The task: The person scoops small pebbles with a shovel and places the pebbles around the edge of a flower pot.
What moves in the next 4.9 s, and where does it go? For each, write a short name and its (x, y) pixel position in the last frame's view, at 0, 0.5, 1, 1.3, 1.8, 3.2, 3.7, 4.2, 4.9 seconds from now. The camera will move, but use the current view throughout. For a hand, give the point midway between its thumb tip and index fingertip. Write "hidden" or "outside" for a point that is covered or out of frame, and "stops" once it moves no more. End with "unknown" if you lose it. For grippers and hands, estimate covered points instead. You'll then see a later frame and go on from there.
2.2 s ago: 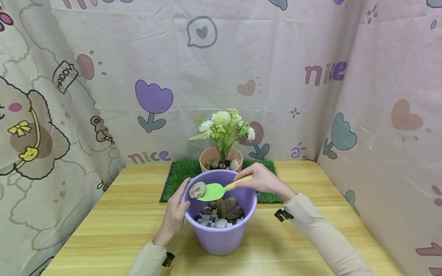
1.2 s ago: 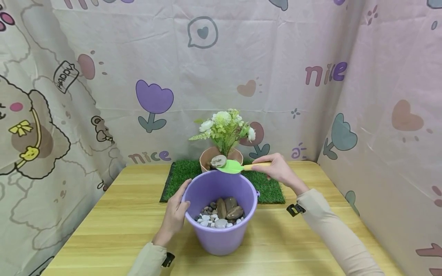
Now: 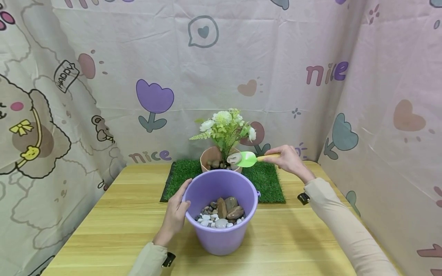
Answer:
green toy shovel with orange handle: (256, 159) (257, 156) (257, 154) (254, 157) (247, 162) (236, 187) (237, 188) (240, 192) (235, 197)
right hand: (261, 158) (262, 155) (263, 154) (260, 158) (255, 163) (241, 187) (242, 191) (246, 193) (239, 194)

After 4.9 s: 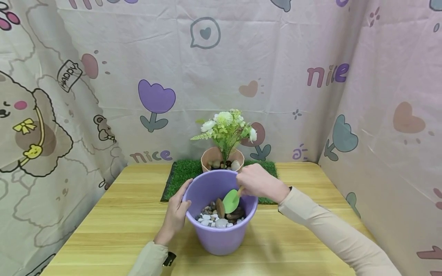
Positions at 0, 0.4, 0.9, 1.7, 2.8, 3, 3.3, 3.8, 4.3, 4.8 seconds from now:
green toy shovel with orange handle: (235, 197) (233, 198) (230, 201) (227, 201) (222, 203) (222, 202) (222, 203) (224, 196) (225, 193) (229, 189)
long tan pebble: (220, 208) (219, 208) (215, 210) (207, 209) (202, 210) (202, 210) (202, 210) (201, 202) (199, 198) (202, 190)
right hand: (240, 194) (234, 195) (232, 199) (230, 200) (223, 201) (224, 200) (225, 200) (226, 195) (227, 193) (232, 190)

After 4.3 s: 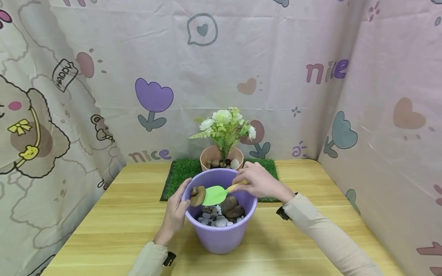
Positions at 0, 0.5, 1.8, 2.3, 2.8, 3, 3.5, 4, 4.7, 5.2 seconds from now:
green toy shovel with orange handle: (224, 192) (228, 188) (231, 187) (232, 186) (233, 187) (234, 184) (241, 173) (243, 162) (231, 160) (229, 161)
long tan pebble: (198, 197) (201, 189) (205, 185) (205, 185) (206, 187) (207, 183) (215, 169) (219, 157) (212, 161) (208, 163)
right hand: (227, 193) (232, 189) (236, 187) (236, 187) (236, 188) (239, 184) (247, 173) (247, 163) (233, 161) (233, 163)

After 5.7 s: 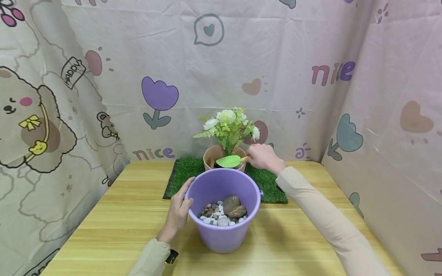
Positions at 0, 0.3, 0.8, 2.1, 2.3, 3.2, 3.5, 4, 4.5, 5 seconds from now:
green toy shovel with orange handle: (238, 160) (239, 160) (239, 162) (243, 199) (244, 204) (242, 209) (238, 201) (235, 203) (231, 195) (234, 187)
glossy brown oval pebble: (238, 212) (238, 212) (238, 212) (238, 212) (238, 212) (235, 204) (231, 196) (229, 199) (219, 192) (213, 183)
large grey-brown pebble: (231, 204) (231, 204) (231, 204) (231, 204) (231, 204) (226, 203) (220, 205) stops
right hand: (243, 162) (243, 163) (243, 166) (251, 199) (253, 200) (245, 201) (243, 199) (238, 198) (237, 198) (237, 190)

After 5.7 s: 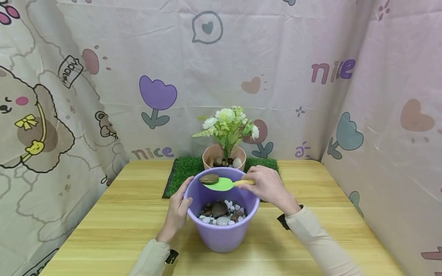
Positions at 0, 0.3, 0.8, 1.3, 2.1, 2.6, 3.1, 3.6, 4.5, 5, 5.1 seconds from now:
green toy shovel with orange handle: (232, 184) (232, 183) (232, 183) (233, 183) (233, 182) (240, 173) (243, 161) (238, 161) (240, 156) stops
glossy brown oval pebble: (209, 179) (209, 179) (211, 177) (213, 179) (213, 179) (221, 171) (225, 159) (221, 164) hidden hidden hidden
right hand: (234, 186) (234, 186) (235, 186) (236, 185) (237, 184) (245, 173) (246, 161) (240, 161) (242, 156) stops

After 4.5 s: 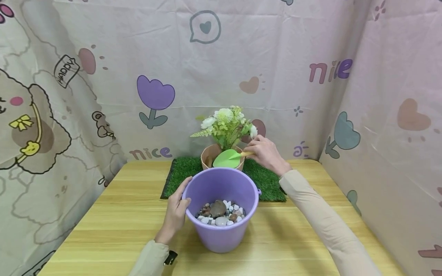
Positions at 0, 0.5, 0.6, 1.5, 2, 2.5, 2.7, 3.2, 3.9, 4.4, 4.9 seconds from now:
green toy shovel with orange handle: (238, 156) (238, 155) (238, 155) (236, 167) (236, 182) (238, 189) (241, 193) (239, 202) (234, 202) stops
large grey-brown pebble: (218, 209) (218, 209) (218, 209) (218, 209) (218, 209) (218, 209) (218, 209) (218, 209) (216, 201) (215, 199) (217, 203)
right hand: (241, 156) (243, 156) (242, 156) (239, 171) (241, 186) (243, 191) (245, 192) (245, 198) (237, 201) (234, 198) (236, 197)

